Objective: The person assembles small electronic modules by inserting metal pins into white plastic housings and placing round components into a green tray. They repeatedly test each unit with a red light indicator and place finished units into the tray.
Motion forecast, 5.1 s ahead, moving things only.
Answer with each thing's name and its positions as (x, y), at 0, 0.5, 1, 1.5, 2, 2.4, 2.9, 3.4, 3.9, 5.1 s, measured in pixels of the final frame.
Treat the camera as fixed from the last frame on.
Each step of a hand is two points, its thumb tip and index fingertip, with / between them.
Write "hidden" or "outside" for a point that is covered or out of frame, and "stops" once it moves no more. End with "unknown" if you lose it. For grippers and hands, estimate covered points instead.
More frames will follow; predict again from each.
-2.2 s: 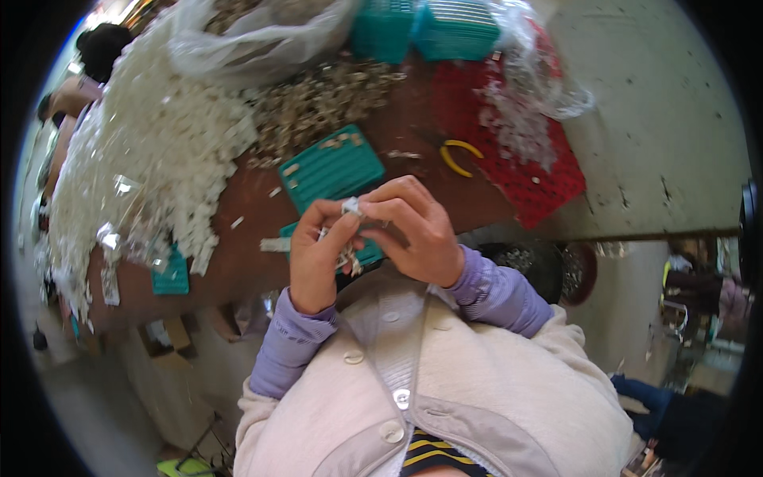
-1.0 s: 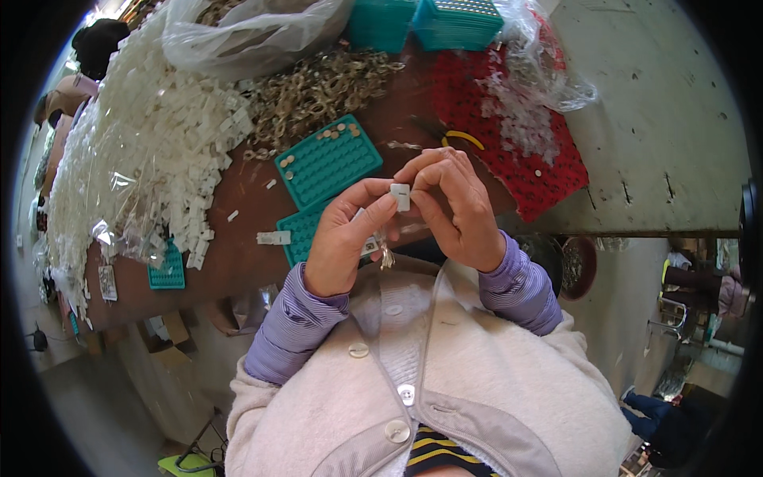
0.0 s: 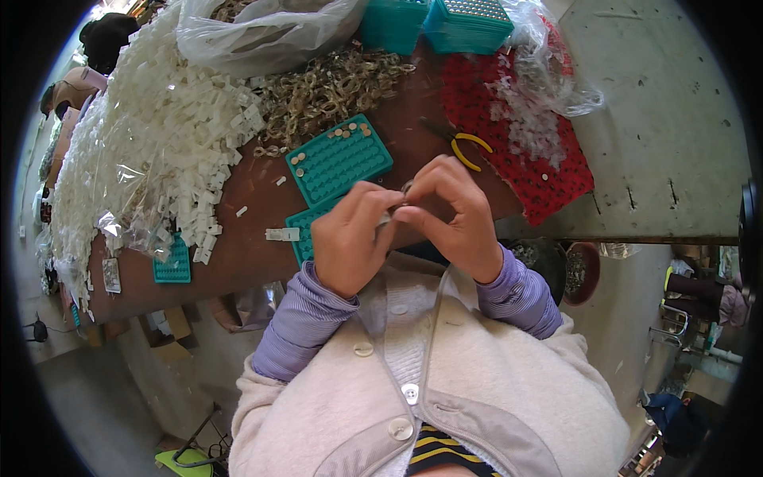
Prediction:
bunch of white LED modules with wires: (384, 221) (338, 251) (255, 254) (288, 251) (301, 256) (306, 255) (326, 255) (329, 264) (330, 236) (293, 241)
white plastic housing: (283, 234) (283, 234) (285, 235) (306, 211) (327, 214) (326, 217) (329, 205) (333, 209) (322, 167) (281, 182)
coiled LED wire: (405, 191) (411, 198) (372, 211) (311, 244) (357, 263) (358, 243) (358, 219) (356, 226) (353, 201) (309, 221)
left hand: (393, 211)/(397, 194) (352, 220)/(349, 214) (279, 235)/(273, 209) (306, 234)/(295, 211) (328, 238)/(322, 223) (331, 241)/(316, 226) (338, 218)/(336, 210) (329, 216)/(337, 208) (320, 186)/(326, 175) (280, 199)/(289, 186)
right hand: (398, 208)/(413, 189) (392, 206)/(405, 184) (379, 219)/(383, 217) (331, 246)/(329, 244) (348, 239)/(349, 241) (352, 239)/(347, 236) (373, 219)/(370, 217) (360, 226)/(362, 221) (371, 138)/(367, 124) (315, 169)/(305, 161)

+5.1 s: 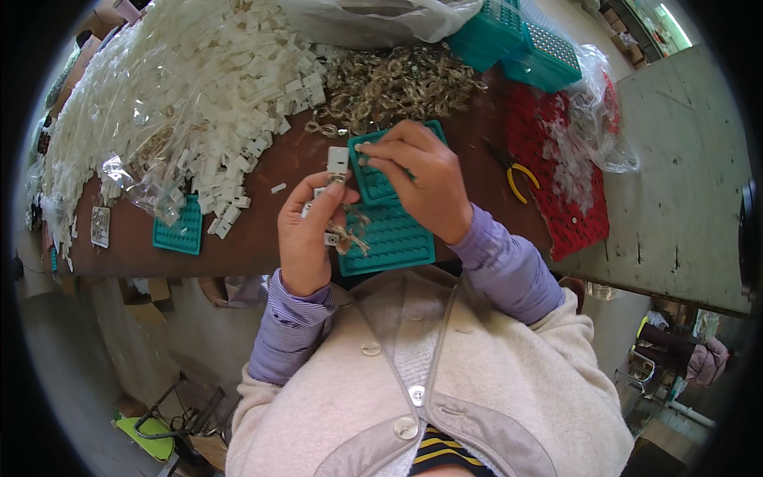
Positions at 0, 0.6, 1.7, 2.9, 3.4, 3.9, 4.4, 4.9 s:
bunch of white LED modules with wires: (339, 234) (373, 239) (455, 272) (462, 275) (441, 255) (451, 261) (405, 228) (433, 250)
white plastic housing: (337, 167) (398, 187) (481, 218) (494, 229) (466, 201) (484, 223) (402, 192) hidden
coiled LED wire: (359, 216) (403, 232) hidden hidden (477, 229) (475, 254) (420, 222) hidden
left hand: (335, 186)/(344, 173) (397, 217)/(393, 198) (477, 218)/(476, 225) (485, 220)/(493, 224) (462, 199)/(472, 189) (476, 212)/(483, 214) (374, 153)/(415, 182) (440, 195)/(439, 208)
right hand: (380, 163)/(374, 153) (409, 204)/(413, 195) (481, 232)/(502, 231) (499, 239)/(515, 231) (559, 204)/(561, 206) (498, 228)/(510, 227) (489, 106)/(495, 99) (505, 162)/(513, 163)

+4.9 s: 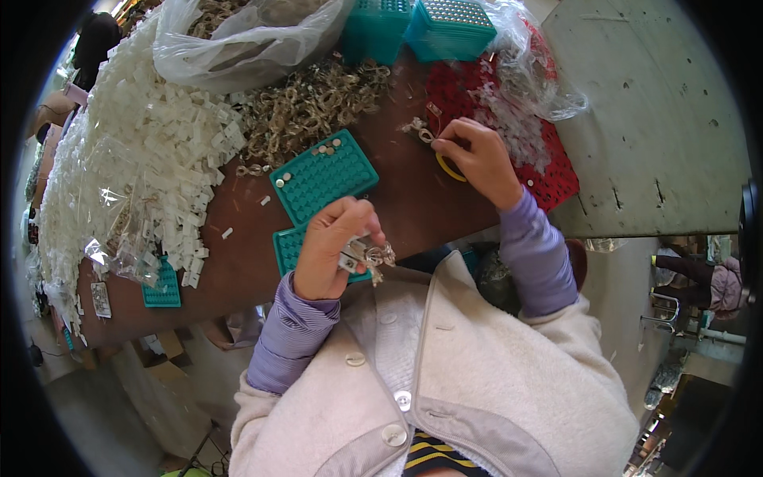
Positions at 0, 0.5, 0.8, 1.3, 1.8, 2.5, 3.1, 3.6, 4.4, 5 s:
bunch of white LED modules with wires: (365, 256) (335, 244) (330, 254) (341, 265) (265, 248) hidden hidden hidden hidden hidden
coiled LED wire: (424, 135) (379, 234) (383, 239) (397, 230) (331, 217) (382, 206) (311, 237) (317, 236) (352, 233) (377, 231)
white plastic housing: hidden hidden hidden hidden hidden hidden (219, 196) (319, 205) (333, 224) (322, 231)
left hand: (357, 202)/(362, 214) (361, 223)/(360, 188) (350, 228)/(354, 216) (361, 233)/(364, 223) (295, 223)/(260, 187) (209, 177)/(206, 167) (205, 177)/(210, 178) (310, 221)/(315, 201) (336, 248)/(326, 233) (333, 240)/(320, 228)
right hand: (434, 146)/(445, 144) (390, 241)/(410, 241) (395, 225)/(393, 192) (388, 226)/(386, 217) (353, 220)/(347, 217) (395, 212)/(392, 210) (327, 241)/(324, 239) (324, 241)/(327, 242) (354, 242)/(355, 244) (355, 240)/(361, 237)

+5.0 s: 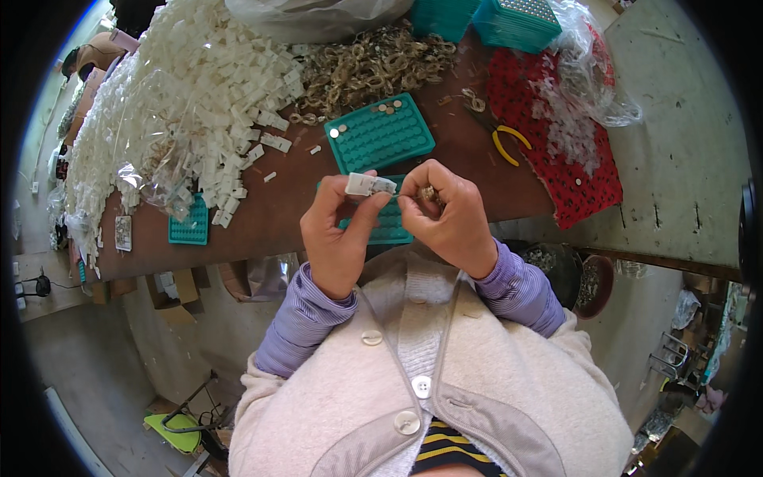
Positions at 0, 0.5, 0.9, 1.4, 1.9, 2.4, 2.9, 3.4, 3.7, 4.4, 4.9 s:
coiled LED wire: (427, 194) (426, 199) (427, 192) (372, 168) (374, 177) (373, 177) (371, 177) hidden hidden hidden (450, 183)
white plastic housing: (371, 185) (369, 179) (375, 178) (344, 130) (346, 136) (386, 152) (353, 145) (393, 155) (392, 164) (448, 184) (440, 167)
left hand: (381, 195)/(369, 182) (377, 191)/(373, 184) (366, 185)/(377, 183) (335, 148)/(350, 140) (334, 155)/(349, 142) (386, 179)/(384, 153) (349, 163)/(359, 153) (396, 182)/(392, 158) (385, 183)/(391, 169) (441, 182)/(445, 189) (430, 165)/(441, 155)
right hand: (402, 200)/(409, 198) (407, 194)/(412, 197) (401, 198)/(413, 197) (408, 112)/(403, 101) (396, 115)/(393, 109) (395, 165)/(389, 152) (391, 117)/(391, 110) (401, 166)/(408, 157) (411, 168)/(413, 155) (453, 195)/(469, 195) (552, 162)/(556, 165)

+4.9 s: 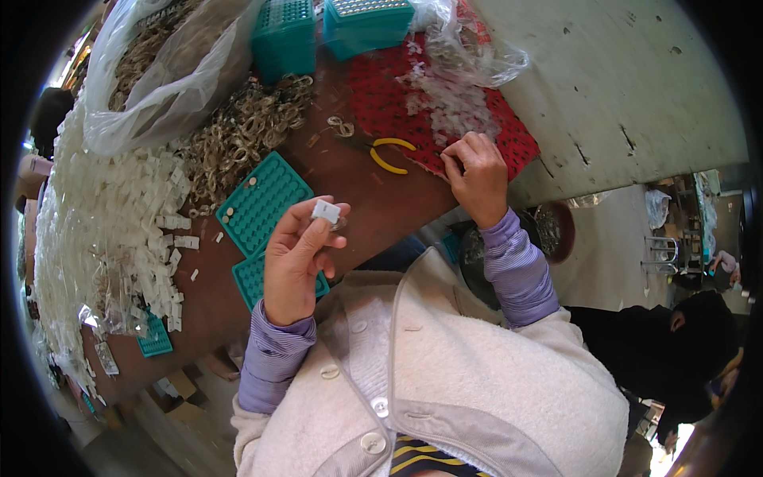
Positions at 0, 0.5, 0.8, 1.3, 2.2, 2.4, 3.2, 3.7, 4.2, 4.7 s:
coiled LED wire: (341, 223) (351, 252) (347, 252) (335, 226) hidden hidden hidden hidden hidden hidden
white plastic housing: (325, 212) (339, 230) (334, 229) (318, 216) (252, 254) (265, 249) (217, 266) (227, 287) (249, 293) (249, 285)
coiled LED wire: (341, 126) (341, 126) (341, 126) (341, 126) (312, 219) (301, 215) (256, 267) (290, 279) (303, 270) (318, 262)
white plastic housing: hidden hidden hidden hidden (180, 248) (180, 248) (226, 235) (240, 259) (258, 270) (254, 261)
left hand: (314, 217)/(324, 199) (327, 228)/(344, 220) (317, 228)/(339, 225) (300, 217)/(318, 211) (283, 237)/(275, 226) (285, 233)/(283, 220) (234, 251)/(222, 234) (251, 273)/(241, 260) (276, 282)/(259, 274) (267, 266)/(267, 255)
right hand: (446, 150)/(451, 151) (355, 223)/(366, 223) (350, 221)/(356, 217) (333, 190)/(336, 181) (314, 224)/(304, 214) (308, 225)/(307, 223) (271, 264)/(263, 267) (275, 263)/(277, 265) (288, 278)/(286, 280) (299, 256)/(298, 254)

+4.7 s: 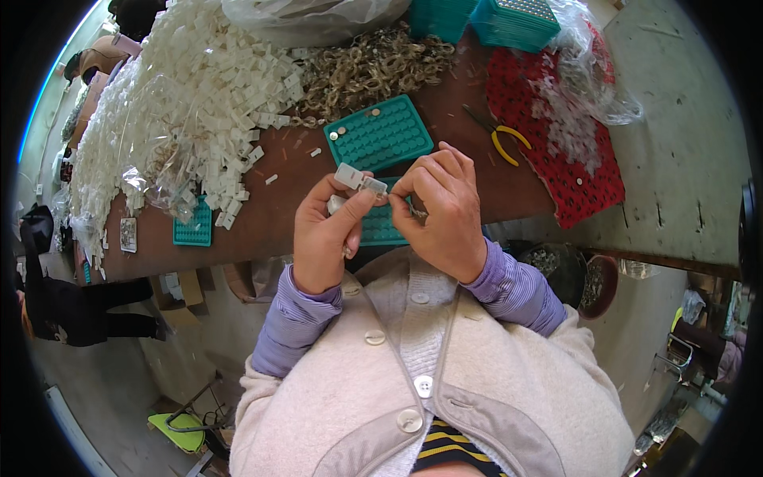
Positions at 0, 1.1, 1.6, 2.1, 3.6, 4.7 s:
white plastic housing: (336, 205) hidden (343, 196) (327, 186) (313, 202) (339, 206)
coiled LED wire: (411, 211) (349, 193) (381, 206) (370, 197) (343, 213) hidden
white plastic housing: (360, 181) (327, 145) (366, 158) (335, 147) (330, 168) (363, 177)
silver button cell: (376, 112) (369, 135) hidden hidden hidden hidden
left hand: (365, 193)/(366, 184) (321, 164)/(333, 150) (379, 186)/(372, 167) (351, 170)/(356, 163) (331, 183)/(344, 177) (362, 192)/(371, 182)
right hand: (400, 197)/(403, 193) (375, 133)/(375, 129) (386, 172)/(384, 164) (371, 159)/(364, 149) (364, 135)/(356, 126) (388, 174)/(378, 146)

